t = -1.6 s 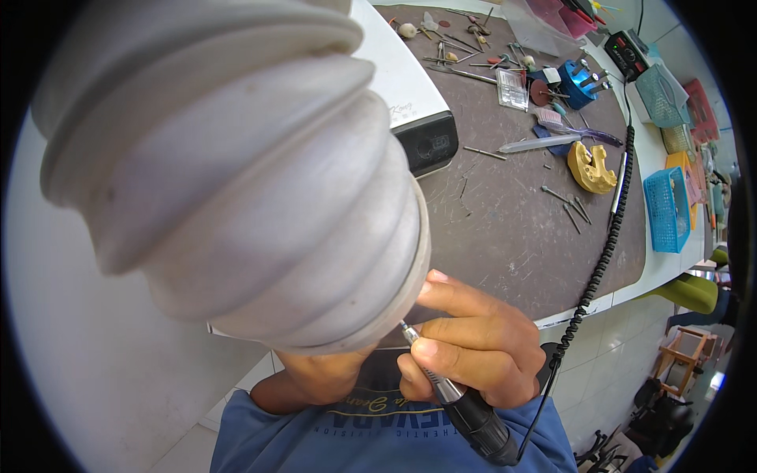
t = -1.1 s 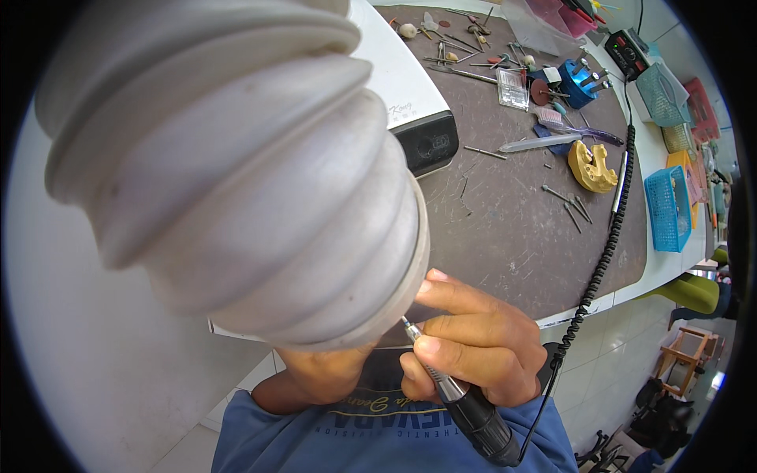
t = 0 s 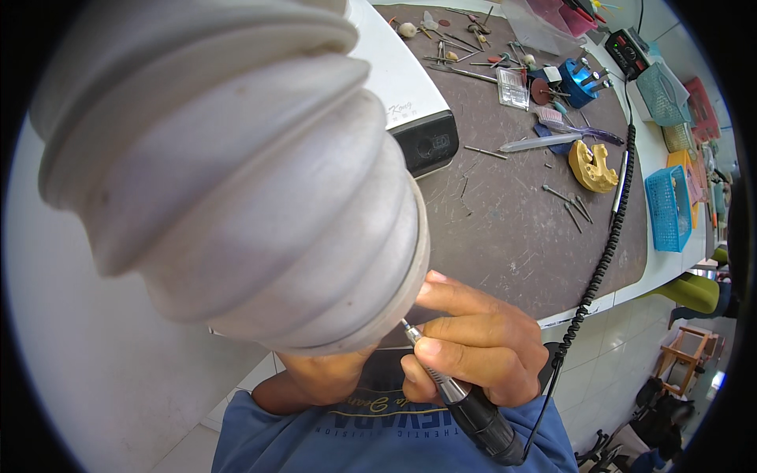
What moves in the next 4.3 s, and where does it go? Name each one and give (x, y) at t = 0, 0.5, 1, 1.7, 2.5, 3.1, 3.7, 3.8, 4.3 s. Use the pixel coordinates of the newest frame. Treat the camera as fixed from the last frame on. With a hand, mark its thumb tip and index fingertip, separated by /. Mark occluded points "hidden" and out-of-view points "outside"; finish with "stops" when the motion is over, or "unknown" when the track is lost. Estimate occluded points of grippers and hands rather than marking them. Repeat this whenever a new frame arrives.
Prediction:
right hand: (398, 374)/(418, 332) (397, 372)/(417, 332) (398, 370)/(416, 333) (401, 367)/(423, 328) (397, 367)/(419, 333) (398, 364)/(422, 331) (389, 359)/(421, 340) (393, 367)/(417, 335) (388, 359)/(422, 339)

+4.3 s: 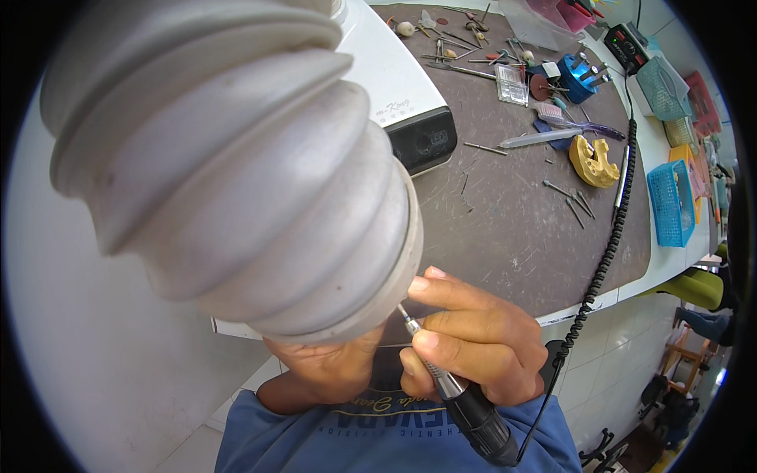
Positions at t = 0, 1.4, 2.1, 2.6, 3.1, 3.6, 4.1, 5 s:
left hand: (373, 305)/(351, 299) (373, 311)/(350, 300) (373, 303)/(353, 298) (375, 310)/(352, 302) (377, 311)/(357, 302) (372, 311)/(353, 301) (373, 304)/(351, 298) (390, 304)/(367, 289)
right hand: (390, 355)/(423, 334) (395, 367)/(413, 331) (399, 365)/(417, 330) (398, 363)/(413, 331) (399, 362)/(415, 331) (401, 372)/(416, 330) (402, 359)/(421, 324) (405, 374)/(423, 337)

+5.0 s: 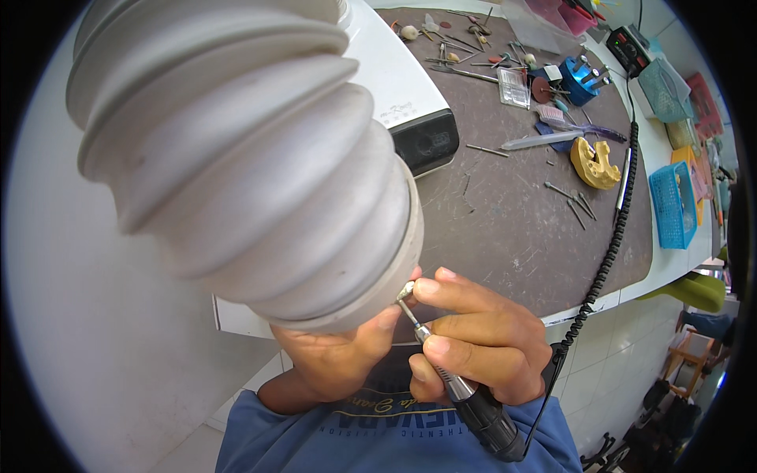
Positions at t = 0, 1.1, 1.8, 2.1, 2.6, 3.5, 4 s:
left hand: (392, 303)/(370, 287) (404, 295)/(389, 279) (398, 298)/(379, 285) (398, 297)/(382, 282) (373, 302)/(356, 290) stops

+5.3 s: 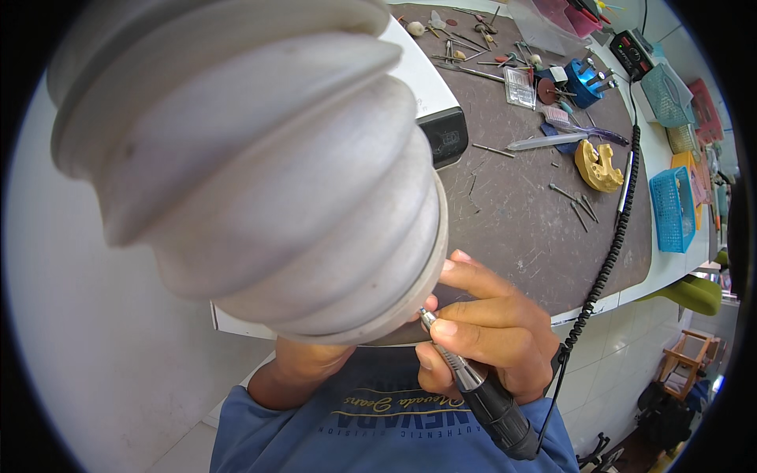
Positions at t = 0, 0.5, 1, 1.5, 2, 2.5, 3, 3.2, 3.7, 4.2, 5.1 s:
black and silver rotary handpiece: (483, 393) (496, 392) (478, 405) (481, 403) (483, 400) (509, 392) (506, 389) (500, 394) stops
left hand: (372, 300)/(359, 286) (374, 301)/(362, 268) (400, 304)/(378, 271) (389, 293)/(370, 266) (407, 306)/(397, 279) (394, 302)/(394, 263) (397, 308)/(396, 264) (393, 311)/(386, 269) (416, 310)/(401, 265) (397, 315)/(388, 272) (417, 312)/(410, 269)
right hand: (404, 362)/(426, 323) (419, 347)/(448, 316) (408, 369)/(428, 346) (408, 372)/(427, 338) (411, 368)/(436, 333) (431, 350)/(471, 327) (427, 353)/(457, 329) (424, 354)/(451, 330) unknown

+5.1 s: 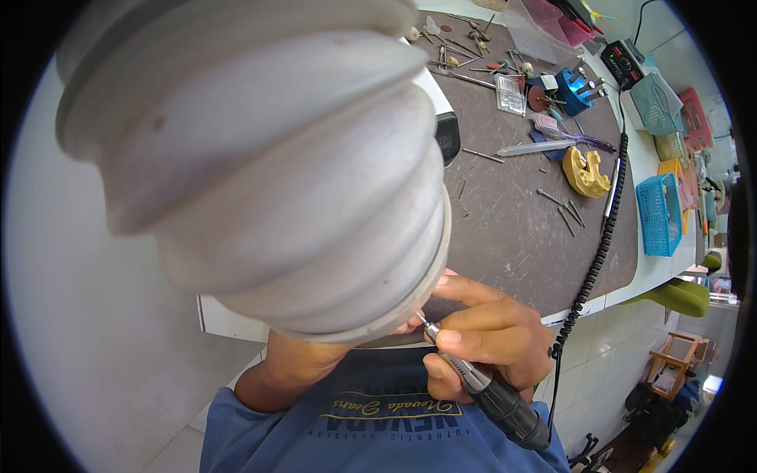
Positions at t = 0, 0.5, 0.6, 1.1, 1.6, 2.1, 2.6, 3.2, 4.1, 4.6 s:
left hand: (408, 315)/(401, 272) (399, 315)/(389, 275) (392, 319)/(382, 278) (381, 318)/(373, 285) (408, 322)/(401, 284) (381, 316)/(372, 285) (381, 316)/(370, 282) (407, 315)/(388, 274) (415, 321)/(373, 213) (410, 324)/(354, 199)

